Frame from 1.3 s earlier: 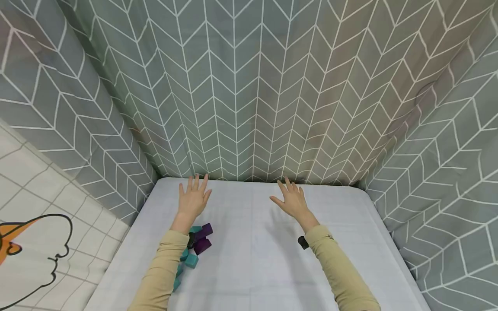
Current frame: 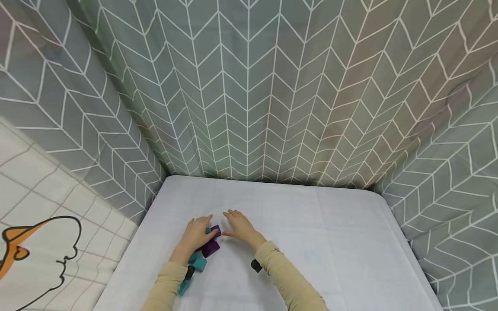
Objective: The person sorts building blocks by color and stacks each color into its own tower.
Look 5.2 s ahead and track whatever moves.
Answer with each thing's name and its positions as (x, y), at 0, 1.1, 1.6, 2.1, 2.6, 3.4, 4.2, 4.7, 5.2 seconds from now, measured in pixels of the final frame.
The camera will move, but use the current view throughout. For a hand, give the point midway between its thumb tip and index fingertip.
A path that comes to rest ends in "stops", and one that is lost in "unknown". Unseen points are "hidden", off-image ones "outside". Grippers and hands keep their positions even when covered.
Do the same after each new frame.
purple cube: (216, 231) (216, 230) (218, 220) (231, 210) (262, 223) (290, 274) (298, 267) (296, 266) (288, 255)
left hand: (211, 226) (214, 235) (216, 224) (229, 212) (260, 227) (289, 281) (297, 273) (296, 271) (287, 260)
right hand: (220, 225) (215, 233) (218, 223) (231, 213) (262, 228) (291, 281) (299, 273) (295, 271) (286, 261)

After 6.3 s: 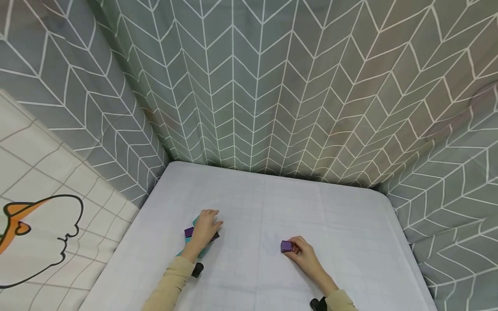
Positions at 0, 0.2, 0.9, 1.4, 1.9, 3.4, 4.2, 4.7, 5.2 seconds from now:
purple cube: (207, 224) (207, 223) (207, 221) (219, 200) (248, 205) (276, 246) stops
left hand: (219, 219) (207, 222) (206, 224) (220, 201) (248, 207) (277, 251) (279, 250) (279, 251) (251, 216)

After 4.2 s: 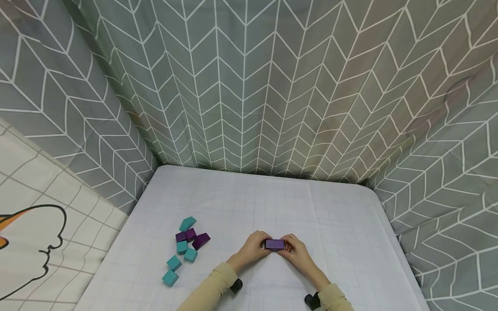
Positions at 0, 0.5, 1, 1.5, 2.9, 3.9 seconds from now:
purple cube: (181, 237) (181, 237) (181, 237) hidden (180, 236) (200, 198)
left hand: (271, 249) (271, 250) (241, 217) (187, 225) (178, 239) (197, 201)

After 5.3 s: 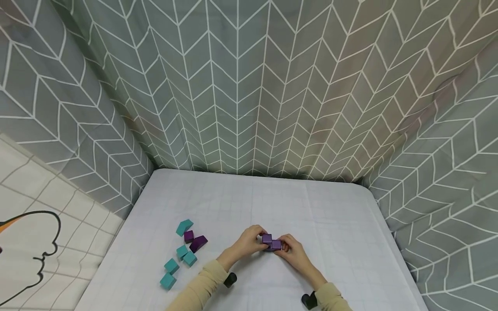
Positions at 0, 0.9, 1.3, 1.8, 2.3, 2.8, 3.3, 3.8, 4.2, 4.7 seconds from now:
purple cube: (267, 238) (269, 243) (270, 242) (269, 242) (272, 242) (278, 242) stops
left hand: (266, 244) (268, 248) (269, 249) (268, 249) (271, 249) (277, 249) (277, 248) (278, 248) (272, 233) (234, 209)

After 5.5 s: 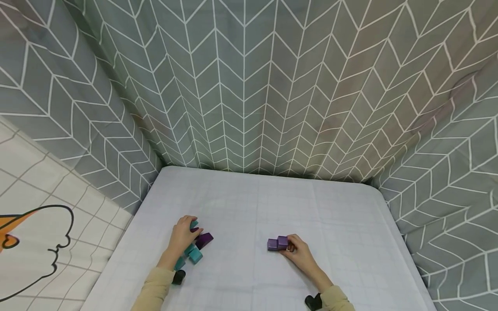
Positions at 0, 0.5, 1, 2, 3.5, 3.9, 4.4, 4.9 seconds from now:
purple cube: (195, 231) (193, 234) (192, 234) (197, 212) (267, 235) (272, 239) stops
left hand: (196, 226) (192, 234) (191, 237) (195, 216) (268, 240) (272, 245) stops

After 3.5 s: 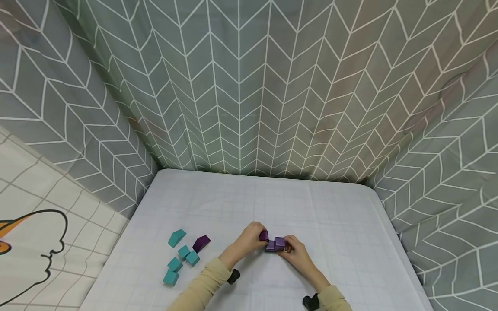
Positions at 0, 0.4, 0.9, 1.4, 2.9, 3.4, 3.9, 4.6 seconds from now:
left hand: (265, 241) (269, 245) (271, 246) (271, 246) (216, 233) (202, 237) (197, 247) (196, 248)

